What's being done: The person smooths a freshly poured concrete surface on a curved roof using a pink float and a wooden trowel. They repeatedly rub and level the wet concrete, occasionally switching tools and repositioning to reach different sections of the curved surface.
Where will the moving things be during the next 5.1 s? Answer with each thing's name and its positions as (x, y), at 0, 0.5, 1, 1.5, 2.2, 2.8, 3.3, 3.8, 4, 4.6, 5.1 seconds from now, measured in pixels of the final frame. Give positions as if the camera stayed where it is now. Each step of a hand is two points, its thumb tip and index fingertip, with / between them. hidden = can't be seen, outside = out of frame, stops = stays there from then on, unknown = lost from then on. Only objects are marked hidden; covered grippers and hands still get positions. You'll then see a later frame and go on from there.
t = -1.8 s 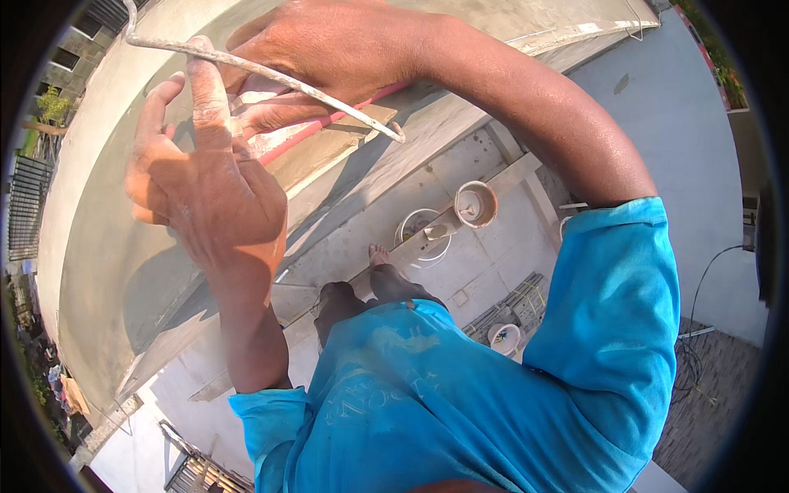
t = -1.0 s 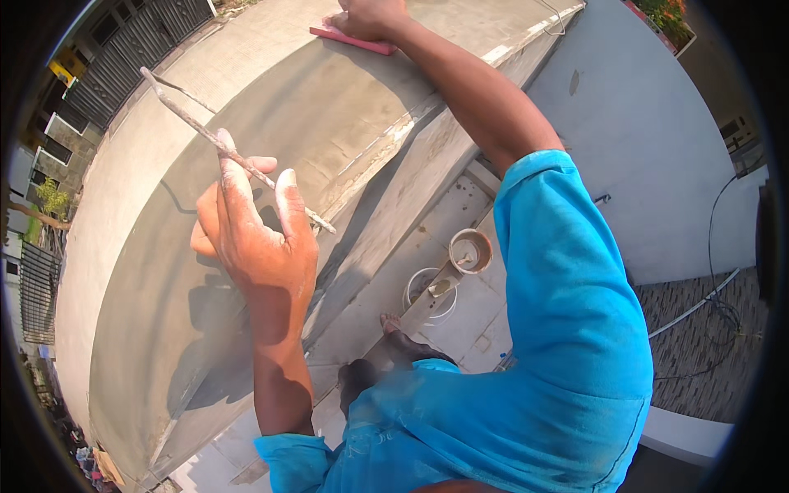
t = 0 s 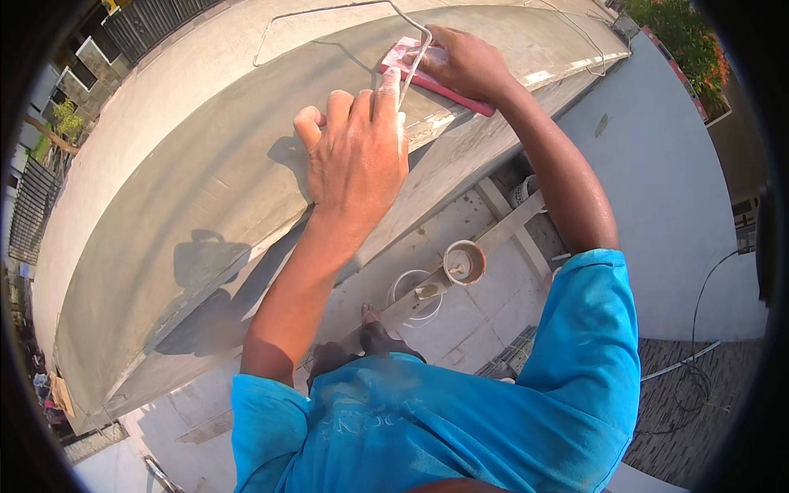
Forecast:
pink float: (434, 76) (420, 35) (160, 258) (276, 93) (212, 133) (112, 228) (107, 335) (275, 403) (368, 353) (420, 327) (440, 312)
wooden trowel: (60, 394) (60, 394) (60, 394) (60, 394) (60, 394) (60, 394) (60, 394) (62, 377) (58, 386) (68, 335) (88, 293)
bent metal rod clamp: (424, 33) (229, 82) stops
left hand: (392, 124)/(388, 79) (371, 289)/(386, 268) (252, 367)/(251, 354) (231, 386)/(227, 373) (229, 387)/(225, 374) (236, 392)/(232, 379) (164, 430)/(151, 428) (64, 381)/(48, 369) (55, 386)/(50, 378) (68, 335)/(53, 318) (81, 302)/(82, 282)
right hand: (412, 57)/(429, 47) outside (144, 237)/(153, 217) (248, 73)/(277, 59) (181, 119)/(202, 94) (94, 234)/(99, 212) (89, 338)/(84, 315) (252, 397)/(270, 375) (351, 336)/(367, 333) (409, 312)/(422, 316) (429, 301)/(441, 308)

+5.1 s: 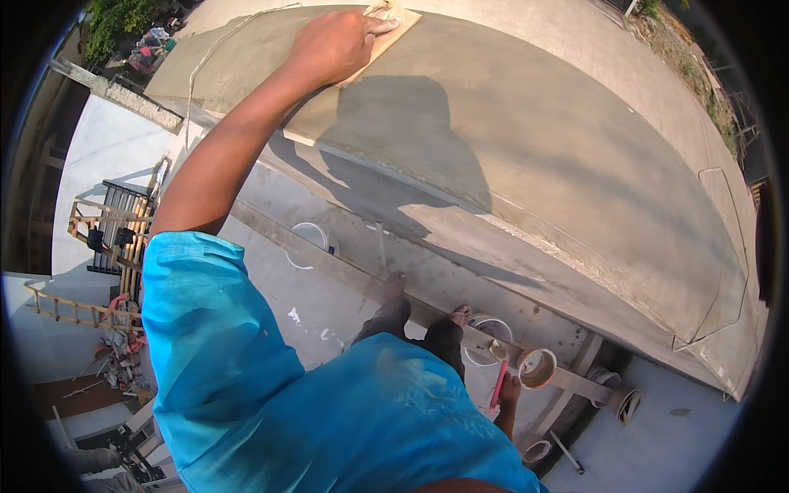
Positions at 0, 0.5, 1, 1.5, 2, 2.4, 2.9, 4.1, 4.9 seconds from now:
pink float: (499, 383) (499, 373) (499, 375) (502, 370) (500, 373) (500, 372) (506, 370) (507, 371) (516, 369)
wooden trowel: (380, 37) (327, 60) (262, 69) (348, 51) (297, 55) (331, 47) (421, 43) (452, 67) (423, 92)
left hand: (349, 29)/(371, 21) (320, 55)/(328, 50) (264, 60)/(285, 44) (320, 52)/(344, 36) (295, 56)/(304, 39) (339, 42)/(348, 29) (411, 28)/(413, 22) (454, 57)/(460, 42) (403, 78)/(389, 79)
right hand: (505, 370)/(502, 382) (507, 360)/(505, 371) (505, 363)/(505, 371) (507, 359)/(503, 366) (506, 361)/(506, 368) (506, 361)/(505, 368) (511, 357)/(507, 360) (507, 362)/(505, 362) (516, 361)/(515, 359)

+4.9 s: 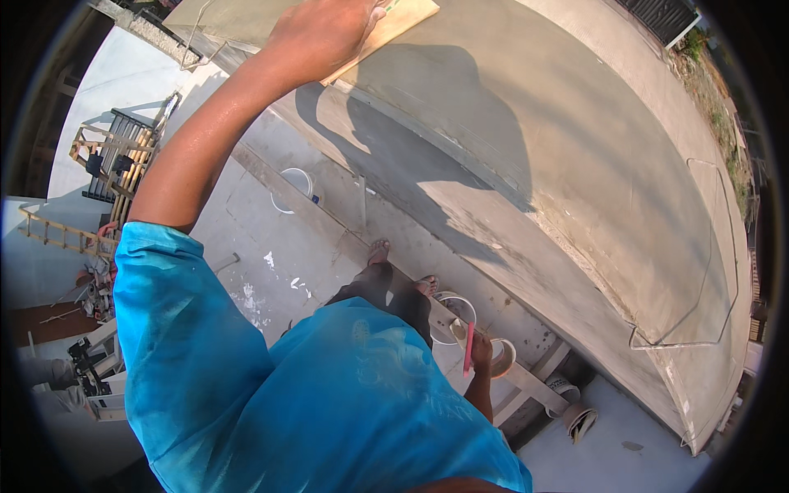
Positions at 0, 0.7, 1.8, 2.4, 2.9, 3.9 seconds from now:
pink float: (469, 348) (454, 350) (439, 351) (447, 353) (648, 457) (716, 395)
wooden trowel: (385, 33) (409, 21) (378, 38) (326, 15) (456, 147) (540, 266)
left hand: (361, 17)/(351, 19) (395, 16)/(390, 1) (386, 21)/(383, 2) (341, 3)/outside (468, 125)/(458, 97) (476, 279)/(522, 223)
right hand: (471, 340)/(471, 337) (462, 339)/(458, 339) (444, 339)/(443, 341) (452, 344)/(452, 351) (627, 474)/(646, 460) (682, 395)/(692, 392)

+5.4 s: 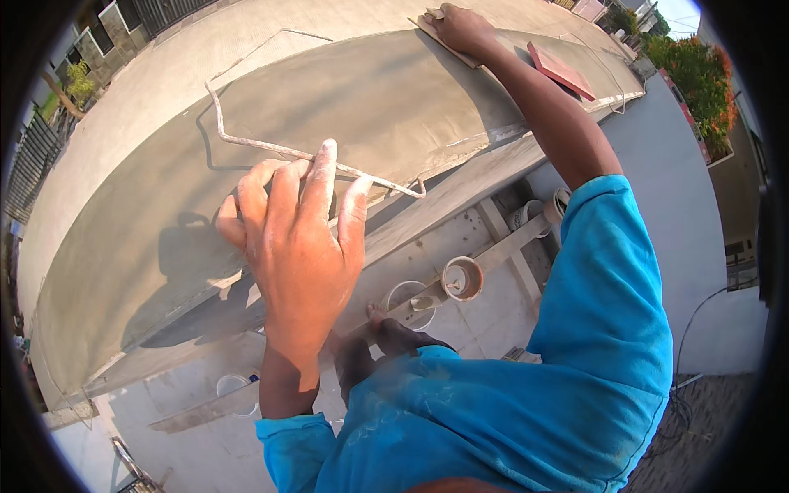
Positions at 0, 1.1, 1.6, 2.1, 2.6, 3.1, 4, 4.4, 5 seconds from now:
wooden trowel: (446, 39) (432, 64) (420, 53) (331, 85) (329, 127) (376, 124) (374, 106) (308, 96) (434, 93)
bent metal rod clamp: (234, 139) (204, 144) stops
left hand: (345, 195)/(327, 155) (275, 385)/(259, 368) (260, 379)/(244, 363) (263, 356)/(255, 340) (263, 353)/(253, 341) (249, 369)/(242, 360) (267, 366)/(262, 358) (269, 358)/(265, 351) (268, 376)/(267, 369)
right hand: (416, 20)/(436, 22) (397, 55)/(419, 55) (387, 47)/(407, 47) (316, 89)/(331, 75) (326, 110)/(343, 99) (367, 108)/(390, 102) (359, 92)/(380, 86) (301, 85)/(326, 81) (406, 88)/(418, 81)

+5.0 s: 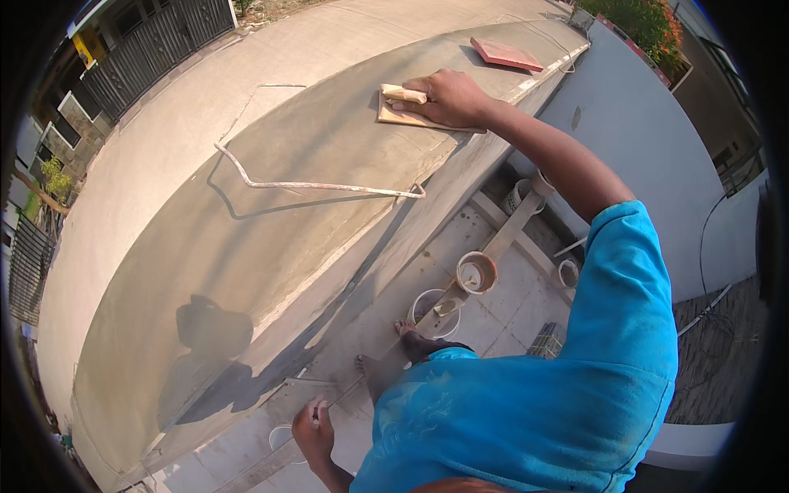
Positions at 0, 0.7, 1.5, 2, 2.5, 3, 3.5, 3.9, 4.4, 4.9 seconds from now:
wooden trowel: (417, 107) (291, 129) (407, 60) (383, 78) (380, 103) (564, 167) (421, 66) (239, 164) (199, 258) (160, 406)
bent metal rod clamp: (251, 184) (251, 184) (251, 184) (251, 184) (251, 184) (381, 38) (350, 84) (370, 107) stops
left hand: (322, 403)/(320, 397) (357, 363)/(352, 354) (350, 388)/(346, 379) (351, 375)/(346, 363) (377, 304)/(374, 280) (428, 141)/(406, 107) (458, 194)/(459, 166) (351, 380)/(345, 365) (303, 413)/(299, 402) (292, 405)/(289, 392)
right hand: (392, 108)/(400, 100) (273, 132)/(286, 113) (386, 47)/(399, 50) (384, 72)/(374, 62) (377, 92)/(376, 78) (576, 166)/(565, 137) (431, 72)/(414, 41) (221, 164)/(228, 139) (196, 270)/(186, 246) (162, 401)/(159, 397)

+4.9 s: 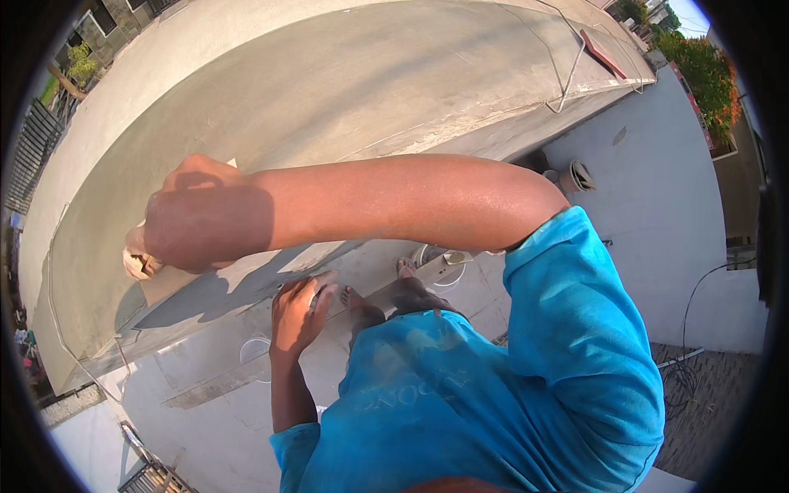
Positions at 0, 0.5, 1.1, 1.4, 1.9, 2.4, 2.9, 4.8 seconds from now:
wooden trowel: (166, 265) (566, 64) (375, 25) (387, 22) stops
bent metal rod clamp: (57, 327) (57, 327) (57, 327) (57, 327) (57, 319) (84, 238) (88, 222) hidden
left hand: (331, 292)/(330, 276) (332, 310)/(329, 299) (361, 295)/(358, 279) (147, 381)/(143, 362) (92, 372)/(87, 359) (114, 365)/(99, 357) (118, 320)/(99, 307) (116, 327)/(93, 310)
right hand: (184, 247)/(177, 244) (568, 48)/(575, 45) (409, 3)/outside (468, 54)/(442, 14) (236, 370)/(197, 364) (104, 367)/(105, 344) (110, 313)/(133, 354) unknown

